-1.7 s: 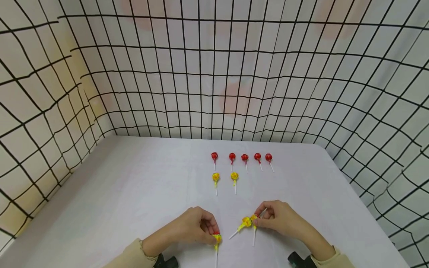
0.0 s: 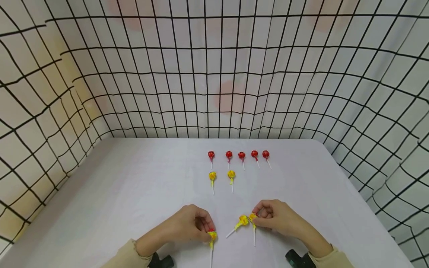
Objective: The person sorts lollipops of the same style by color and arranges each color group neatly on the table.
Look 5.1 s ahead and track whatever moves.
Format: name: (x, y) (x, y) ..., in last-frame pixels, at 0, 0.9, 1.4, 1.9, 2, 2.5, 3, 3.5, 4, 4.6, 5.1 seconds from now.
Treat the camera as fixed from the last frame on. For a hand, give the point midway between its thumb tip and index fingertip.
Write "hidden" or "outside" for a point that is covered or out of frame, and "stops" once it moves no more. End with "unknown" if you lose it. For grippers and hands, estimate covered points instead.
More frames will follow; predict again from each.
yellow lollipop: (212, 243) (228, 201) (240, 185) (248, 180) stops
left hand: (215, 235) (231, 195) (244, 180) (252, 175) (252, 175) (251, 174) (251, 174) (252, 174) (252, 175) (253, 176) (251, 183)

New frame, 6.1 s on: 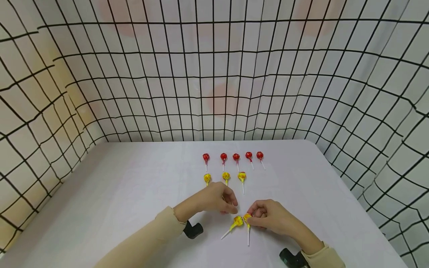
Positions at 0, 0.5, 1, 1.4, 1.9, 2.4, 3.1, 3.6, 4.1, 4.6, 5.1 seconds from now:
yellow lollipop: (248, 225) (248, 225) (247, 225) (248, 225) (248, 224) (250, 223) (261, 194) (258, 179) stops
left hand: (239, 210) (238, 222) stops
right hand: (250, 219) (250, 219) (250, 219) (250, 218) (250, 218) (252, 217) (263, 188) (260, 174) (256, 174) stops

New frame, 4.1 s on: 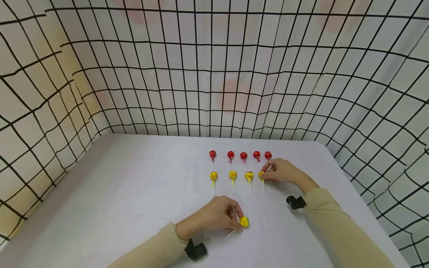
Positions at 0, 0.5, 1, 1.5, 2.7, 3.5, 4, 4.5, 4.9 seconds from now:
yellow lollipop: (241, 225) (240, 225) (240, 225) (240, 225) (241, 225) (256, 208) (285, 214) (300, 233) (295, 231)
left hand: (245, 224) (245, 224) (244, 224) (245, 224) (245, 224) (261, 205) (282, 209) (297, 229) (293, 225)
right hand: (264, 175) (263, 175) (264, 176) (264, 176) (283, 181) (294, 209) (290, 214) (295, 212) (298, 210)

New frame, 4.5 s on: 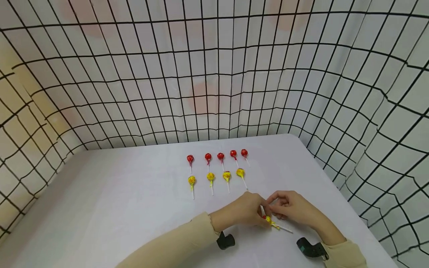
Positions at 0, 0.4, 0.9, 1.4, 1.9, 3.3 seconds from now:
yellow lollipop: (274, 224) (269, 223) (260, 206) (257, 186) (256, 176) (254, 174)
left hand: (271, 221) (267, 218) (260, 201) (258, 181) (259, 172) (258, 167)

